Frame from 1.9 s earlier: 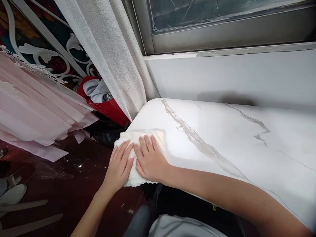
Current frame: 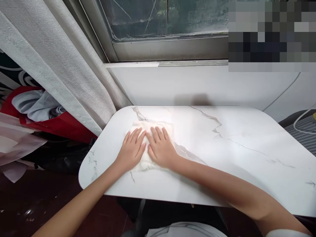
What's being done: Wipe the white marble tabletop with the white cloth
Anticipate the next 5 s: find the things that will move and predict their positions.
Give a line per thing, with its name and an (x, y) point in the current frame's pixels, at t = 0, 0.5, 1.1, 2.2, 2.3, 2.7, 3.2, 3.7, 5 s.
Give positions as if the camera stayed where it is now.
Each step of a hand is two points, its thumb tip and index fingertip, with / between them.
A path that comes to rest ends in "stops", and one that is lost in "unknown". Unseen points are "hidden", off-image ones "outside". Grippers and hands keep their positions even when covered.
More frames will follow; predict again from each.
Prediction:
white cloth: (151, 145) (159, 178) (164, 131) (193, 130) (194, 138) (216, 181) (240, 164) (216, 116) (311, 194)
left hand: (144, 143)/(147, 132) (156, 176)/(159, 156) (159, 120)/(163, 118) (191, 120)/(191, 114) (192, 127)/(192, 120) (210, 169)/(210, 152) (243, 160)/(238, 142) (217, 111)/(216, 104) outside/(307, 169)
right hand: (148, 146)/(147, 133) (162, 181)/(155, 159) (167, 123)/(167, 114) (197, 123)/(196, 115) (198, 131)/(197, 120) (217, 173)/(219, 151) (242, 156)/(236, 138) (220, 110)/(216, 104) outside/(305, 166)

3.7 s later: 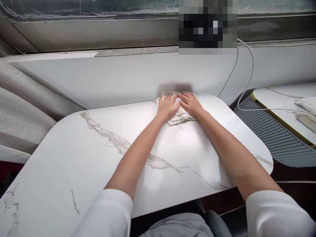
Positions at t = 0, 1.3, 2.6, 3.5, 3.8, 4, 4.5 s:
white cloth: (178, 109) (247, 166) (199, 106) (212, 163) (189, 165) (174, 146) (165, 113)
left hand: (177, 103)/(177, 96) (256, 168)/(244, 145) (201, 102)/(198, 94) (217, 166)/(211, 143) (191, 160)/(186, 142) (172, 133)/(173, 127) (161, 103)/(163, 103)
right hand: (180, 102)/(177, 96) (254, 160)/(243, 142) (201, 98)/(197, 93) (214, 156)/(208, 136) (191, 154)/(185, 136) (177, 137)/(173, 125) (166, 106)/(163, 100)

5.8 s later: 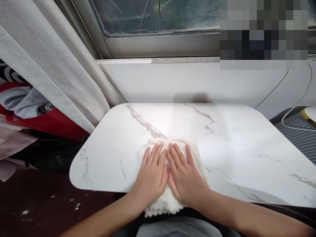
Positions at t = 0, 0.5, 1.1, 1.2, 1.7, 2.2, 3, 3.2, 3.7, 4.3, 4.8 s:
white cloth: (169, 175) (132, 164) (136, 117) (135, 116) (123, 116) (112, 135) (99, 163) (108, 144) (126, 115) (141, 121) (139, 172)
left hand: (165, 166)/(168, 151) (127, 152)/(130, 141) (135, 110)/(138, 107) (133, 109)/(136, 105) (119, 109)/(123, 106) (107, 130)/(112, 123) (90, 156)/(96, 144) (102, 136)/(105, 129) (123, 109)/(126, 106) (136, 115)/(139, 110) (135, 164)/(137, 150)
right hand: (166, 173)/(164, 153) (128, 156)/(129, 141) (139, 110)/(140, 108) (137, 109)/(138, 107) (121, 110)/(122, 107) (110, 135)/(112, 123) (96, 151)/(97, 142) (107, 131)/(106, 127) (128, 108)/(127, 105) (141, 116)/(142, 109) (140, 167)/(138, 149)

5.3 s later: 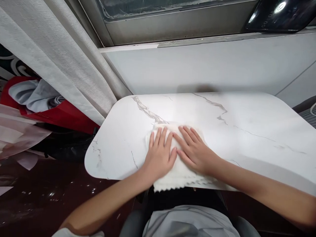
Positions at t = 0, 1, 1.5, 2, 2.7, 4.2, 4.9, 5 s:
white cloth: (178, 157) (192, 105) (203, 133) (238, 168) (222, 111) outside (272, 114) (266, 106)
left hand: (174, 148)/(172, 134) (190, 97)/(190, 92) (203, 124)/(200, 114) (235, 159)/(229, 140) (223, 103)/(220, 96) outside/(315, 147) (282, 107)/(275, 98) (274, 99)/(269, 92)
right hand: (177, 152)/(172, 134) (194, 98)/(191, 92) (205, 126)/(203, 114) (237, 162)/(237, 140) (223, 104)/(219, 96) outside/(315, 147) (281, 106)/(269, 97) (274, 99)/(263, 91)

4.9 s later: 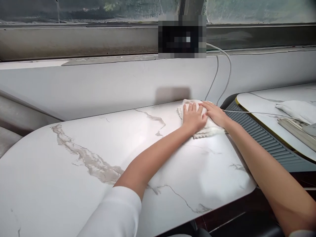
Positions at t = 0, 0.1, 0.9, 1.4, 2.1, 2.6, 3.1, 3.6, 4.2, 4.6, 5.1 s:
white cloth: (202, 119) (198, 113) (218, 140) (222, 179) (179, 130) (169, 115) (156, 129) (151, 202) (128, 150) (130, 124) (112, 124)
left hand: (205, 114)/(201, 106) (200, 107)/(197, 101) (226, 139)/(217, 123) (226, 183)/(217, 156) (180, 125)/(177, 115) (166, 109)/(166, 103) (155, 125)/(154, 116) (151, 196)/(152, 168) (119, 138)/(125, 131) (123, 116)/(127, 112) (102, 115)/(108, 112)
right hand: (206, 112)/(198, 105) (201, 106)/(194, 100) (225, 133)/(216, 121) (225, 174)/(216, 154) (181, 123)/(177, 115) (170, 109)/(167, 102) (158, 124)/(156, 115) (154, 194)/(143, 174) (128, 141)/(126, 129) (129, 118)/(126, 113) (109, 116)/(109, 112)

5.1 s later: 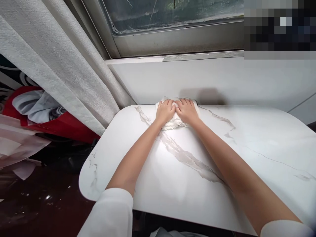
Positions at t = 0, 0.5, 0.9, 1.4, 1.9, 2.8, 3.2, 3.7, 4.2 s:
white cloth: (176, 114) (168, 131) (160, 162) (130, 177) (137, 135) (132, 115) (129, 124) (116, 158) (107, 179)
left hand: (173, 104)/(175, 103) (163, 122)/(166, 117) (154, 152)/(157, 140) (123, 168)/(127, 154) (131, 127)/(135, 121) (129, 109)/(133, 106) (124, 119)/(129, 114) (110, 149)/(118, 139) (99, 170)/(108, 157)
right hand: (178, 107)/(175, 103) (167, 126)/(168, 117) (158, 159)/(158, 142) (125, 176)/(126, 154) (134, 131)/(137, 120) (130, 113)/(133, 106) (124, 123)/(128, 114) (110, 157)/(115, 140) (100, 176)/(106, 156)

